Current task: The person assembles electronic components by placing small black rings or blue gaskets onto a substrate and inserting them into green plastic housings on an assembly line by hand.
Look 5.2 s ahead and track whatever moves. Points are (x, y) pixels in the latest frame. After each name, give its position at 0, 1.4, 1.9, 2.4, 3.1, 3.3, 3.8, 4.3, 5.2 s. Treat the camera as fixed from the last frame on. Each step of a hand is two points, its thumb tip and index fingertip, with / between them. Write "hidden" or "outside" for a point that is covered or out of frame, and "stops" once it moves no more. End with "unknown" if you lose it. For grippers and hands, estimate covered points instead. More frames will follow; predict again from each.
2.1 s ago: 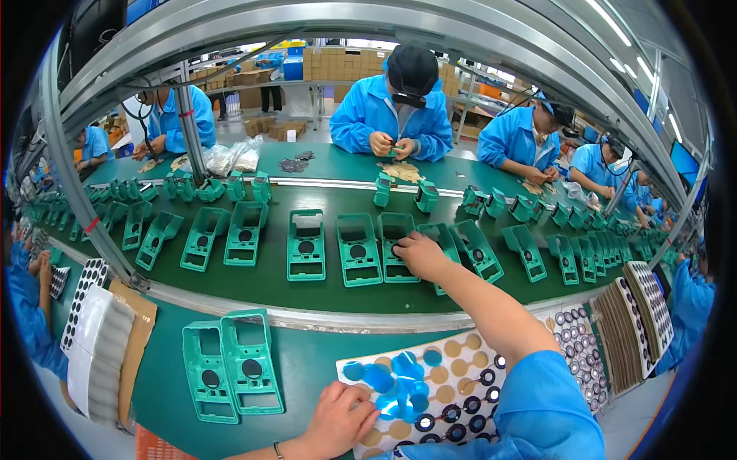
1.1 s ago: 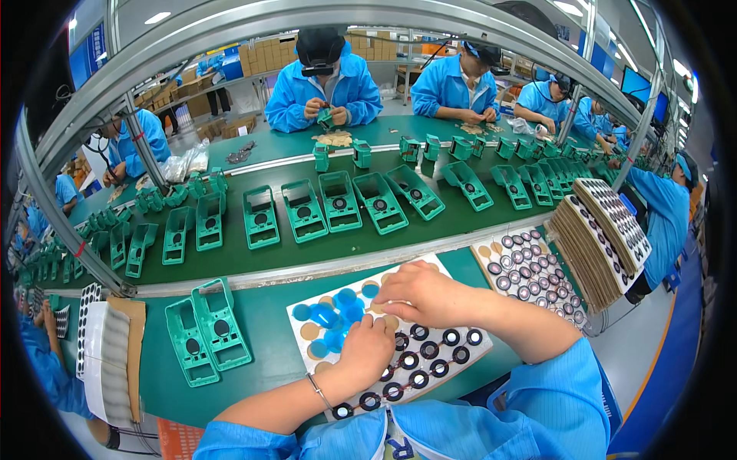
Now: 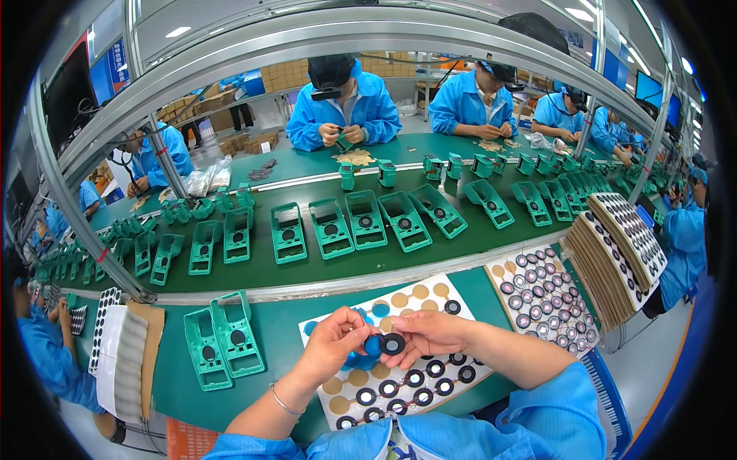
black round speaker with wires: (393, 344) (353, 340) (341, 321) (330, 323) (327, 310) (345, 253) (340, 229) stops
left hand: (368, 329)/(364, 331) (318, 308)/(311, 305) (325, 326)/(334, 327) (325, 331)/(327, 330) (320, 331)/(324, 337) (315, 347)/(314, 351) (311, 352)/(310, 346) (308, 351)/(309, 347) (301, 355)/(302, 349)
right hand: (398, 321)/(383, 340) (362, 331)/(341, 338) (348, 338)/(335, 309) (341, 339)/(330, 313) (346, 323)/(333, 306) (353, 264)/(351, 251) (351, 235)/(345, 228) (355, 236)/(348, 230) (370, 239)/(355, 225)

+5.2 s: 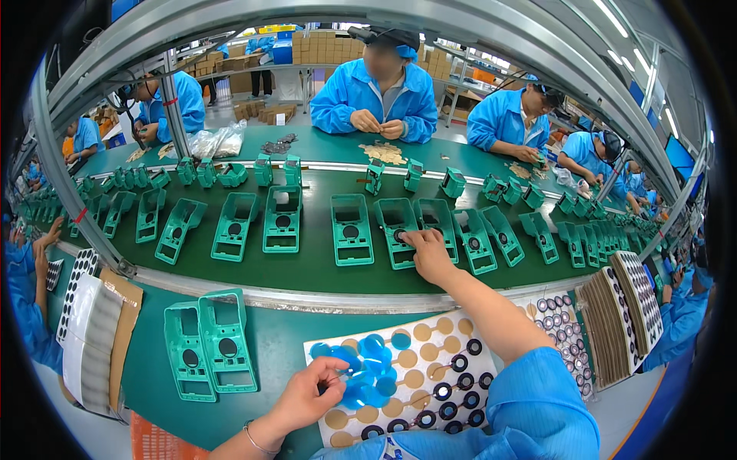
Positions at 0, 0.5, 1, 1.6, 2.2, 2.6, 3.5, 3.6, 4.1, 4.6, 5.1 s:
black round speaker with wires: (401, 236) (414, 243) stops
black round speaker with wires: hidden (318, 381) (312, 391) (312, 382) (352, 372) (359, 365) (343, 363) (343, 361) (378, 234) (385, 235) (390, 235)
green plastic housing: (351, 230) (351, 230) (351, 230) (351, 230) (351, 230) (351, 230) (351, 230) (351, 230) (379, 232) (383, 233) (387, 231)
left hand: (345, 387)/(345, 379) (313, 346)/(333, 347) (314, 351)/(336, 344) (339, 363)/(340, 349) (340, 368)/(343, 365) (335, 368)/(339, 371) (329, 360)/(335, 361) (327, 360)/(333, 362) (337, 382)/(337, 381) stops
right hand: (419, 253)/(406, 234) (382, 303)/(380, 294) (333, 372)/(328, 352) (348, 377)/(340, 353) (357, 378)/(350, 354) (364, 373)/(350, 350) (354, 372)/(340, 352) (354, 373)/(340, 352) (386, 239)/(383, 230) (391, 241)/(386, 236) (400, 251)/(389, 233)

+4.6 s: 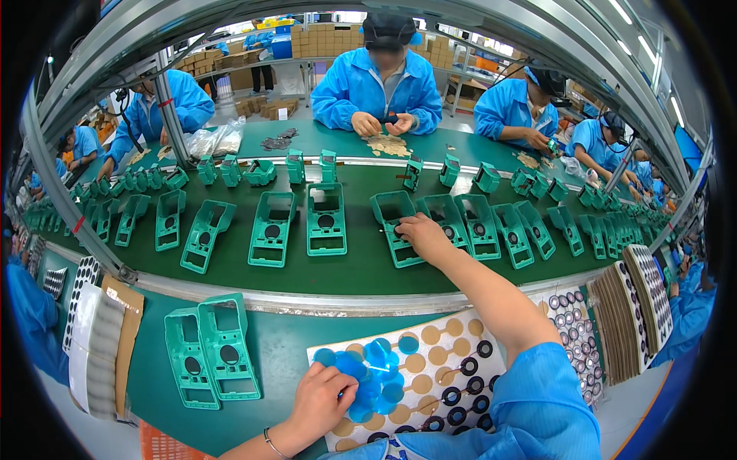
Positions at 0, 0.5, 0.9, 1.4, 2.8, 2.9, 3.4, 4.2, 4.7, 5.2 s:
black round speaker with wires: (401, 232) (406, 232) (443, 239) stops
black round speaker with wires: (485, 348) (485, 348) (485, 348) hidden (481, 333) (463, 349) (394, 379) (398, 293) (368, 223) (372, 222)
green plastic housing: (398, 229) (403, 227) (444, 238) stops
left hand: (355, 388)/(354, 386) (354, 388)/(355, 385) (358, 386)/(356, 383) (370, 387)/(371, 384) (405, 381)/(400, 380) (402, 380)/(403, 373) (373, 373)/(384, 364) (358, 382)/(357, 382) (363, 393)/(359, 388) (362, 393)/(356, 387)
right hand: (406, 236)/(400, 231) (415, 247)/(404, 228) (437, 224)/(432, 207) (482, 356)/(479, 349) (476, 331)/(476, 328) (465, 335)/(464, 333) (398, 388)/(387, 372) (395, 309)/(391, 282) (374, 227)/(372, 219) (376, 229)/(371, 223)

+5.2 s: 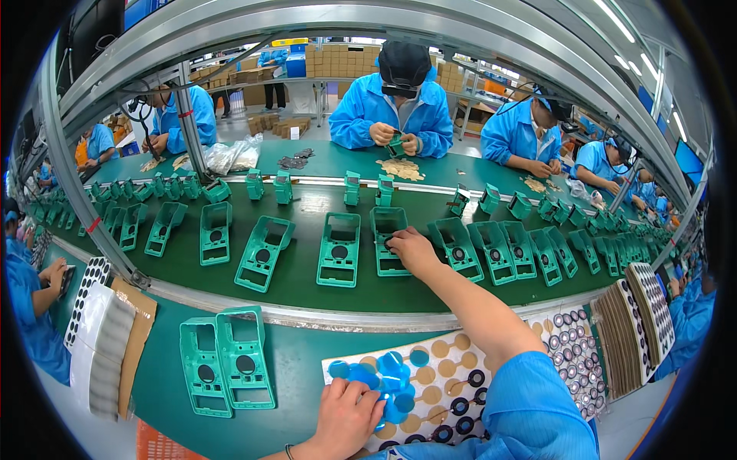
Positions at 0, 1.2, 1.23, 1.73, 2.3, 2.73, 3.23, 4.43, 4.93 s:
black round speaker with wires: (391, 244) (399, 244) (400, 243) (405, 243) (410, 240) (424, 240) (441, 240) stops
left hand: (380, 405)/(375, 398) (380, 405)/(374, 397) (380, 405)/(374, 397) (379, 404)/(373, 397) (377, 403)/(375, 392) (404, 412)/(404, 401) (415, 431)/(434, 408) (431, 406)/(435, 401) (445, 412)/(452, 402)
right hand: (394, 250)/(390, 244) (402, 250)/(399, 243) (402, 250)/(399, 243) (406, 251)/(403, 243) (408, 260)/(408, 243) (410, 266)/(417, 239) (425, 322)/(423, 299) (480, 404)/(481, 400) (472, 393)/(470, 390)

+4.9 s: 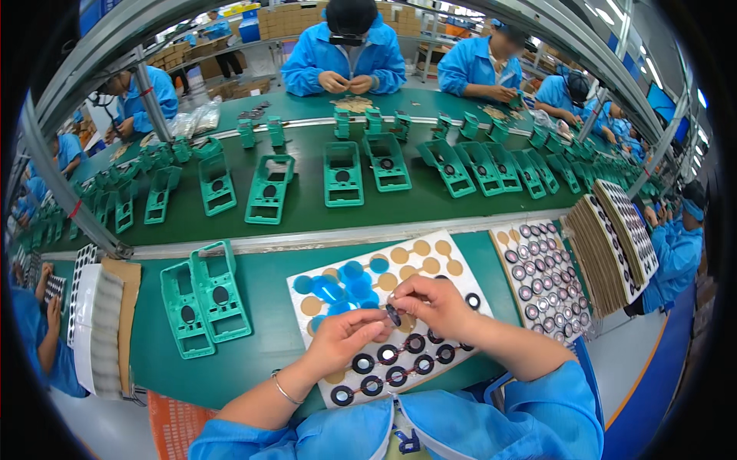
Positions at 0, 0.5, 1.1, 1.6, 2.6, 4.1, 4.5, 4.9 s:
black round speaker with wires: (393, 314) (365, 302) (366, 303) (408, 179) (363, 175) (379, 172) stops
black round speaker with wires: (434, 291) (434, 291) (434, 291) (434, 291) (434, 291) hidden hidden (337, 305)
left hand: (376, 325)/(385, 316) (352, 302)/(365, 300) (354, 306)/(363, 307) (344, 314)/(343, 313) (348, 321)/(343, 309) (346, 317)/(343, 311) (353, 316)/(357, 308) (324, 291)/(340, 281)
right hand: (400, 302)/(399, 299) (375, 317)/(362, 298) (379, 317)/(369, 300) (407, 191)/(406, 180) (368, 186)/(362, 179) (424, 292)/(421, 286) (402, 289)/(401, 278) (340, 319)/(329, 296)

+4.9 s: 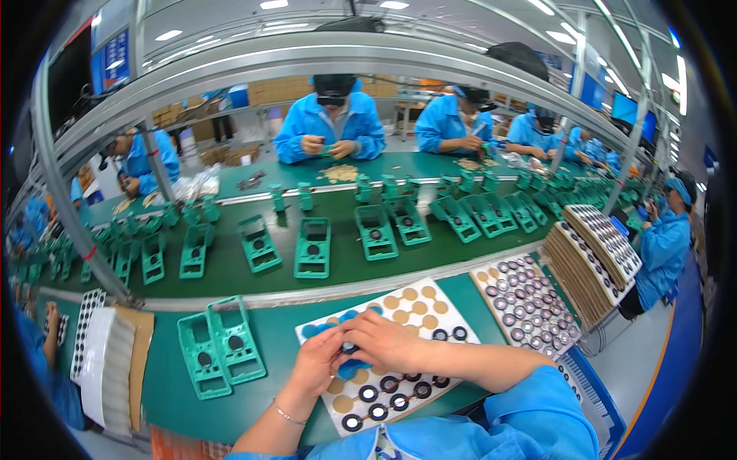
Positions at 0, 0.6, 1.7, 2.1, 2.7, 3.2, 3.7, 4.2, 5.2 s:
black round speaker with wires: (349, 346) (351, 332) (328, 246) (318, 249) (324, 247) stops
black round speaker with wires: (368, 393) (368, 393) (368, 393) (368, 393) (368, 393) (368, 393) (368, 393) (350, 391) (350, 351)
green plastic housing: (312, 247) (312, 247) (312, 247) (307, 244) (317, 243) (323, 244) (328, 247) stops
left hand: (337, 333)/(349, 325) (345, 341)/(352, 341) (336, 352)/(334, 349) (338, 356)/(334, 354) (339, 355)/(336, 349) (334, 355)/(332, 347) (334, 353)/(334, 349) (333, 352)/(333, 348) (344, 357)/(343, 346)
right hand: (354, 355)/(343, 336) (361, 345)/(344, 320) (328, 256)/(328, 241) (323, 256)/(323, 250) (326, 257)/(325, 248) (327, 263)/(331, 240) (392, 361)/(389, 354) (366, 403)/(364, 394) (351, 350)/(354, 357)

